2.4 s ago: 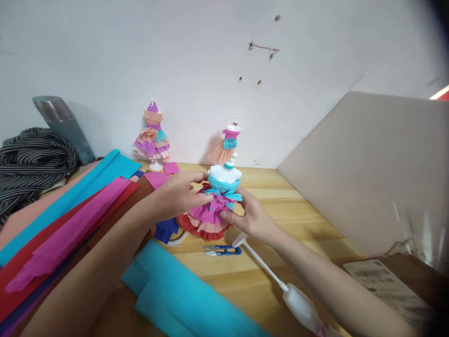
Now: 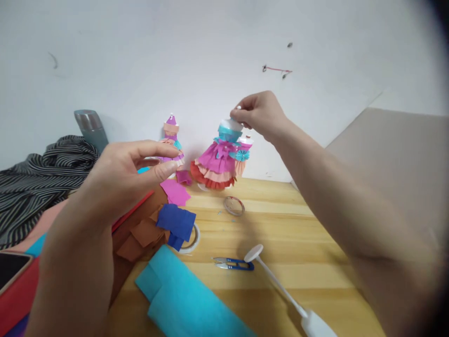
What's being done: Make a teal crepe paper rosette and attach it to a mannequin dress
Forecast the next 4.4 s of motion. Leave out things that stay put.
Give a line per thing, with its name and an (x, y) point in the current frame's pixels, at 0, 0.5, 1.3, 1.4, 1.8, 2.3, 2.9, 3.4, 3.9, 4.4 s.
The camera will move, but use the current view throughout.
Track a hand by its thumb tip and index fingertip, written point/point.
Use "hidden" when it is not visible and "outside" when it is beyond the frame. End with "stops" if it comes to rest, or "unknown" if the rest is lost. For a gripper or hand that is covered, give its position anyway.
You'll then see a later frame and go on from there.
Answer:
mini mannequin in teal and magenta ruffled paper dress: (220, 156) (204, 157) (203, 157) (204, 157) (204, 157) (211, 163) (212, 165) (212, 161) stops
left hand: (183, 162)/(179, 158) (180, 167)/(180, 162) (181, 166)/(180, 165) (181, 166)/(181, 165) (179, 166)/(182, 169) (190, 170)/(189, 170) (194, 174)/(186, 177) (188, 167)/(182, 171) (194, 174)/(192, 180) (195, 175)/(193, 180)
right hand: (232, 115)/(235, 121) (208, 130)/(207, 133) (210, 126)/(211, 133) (211, 127)/(211, 133) (214, 129)/(213, 132) (224, 125)/(226, 127) (229, 125)/(230, 128) (230, 122)/(229, 124) (228, 119)/(231, 122) (226, 120)/(229, 122)

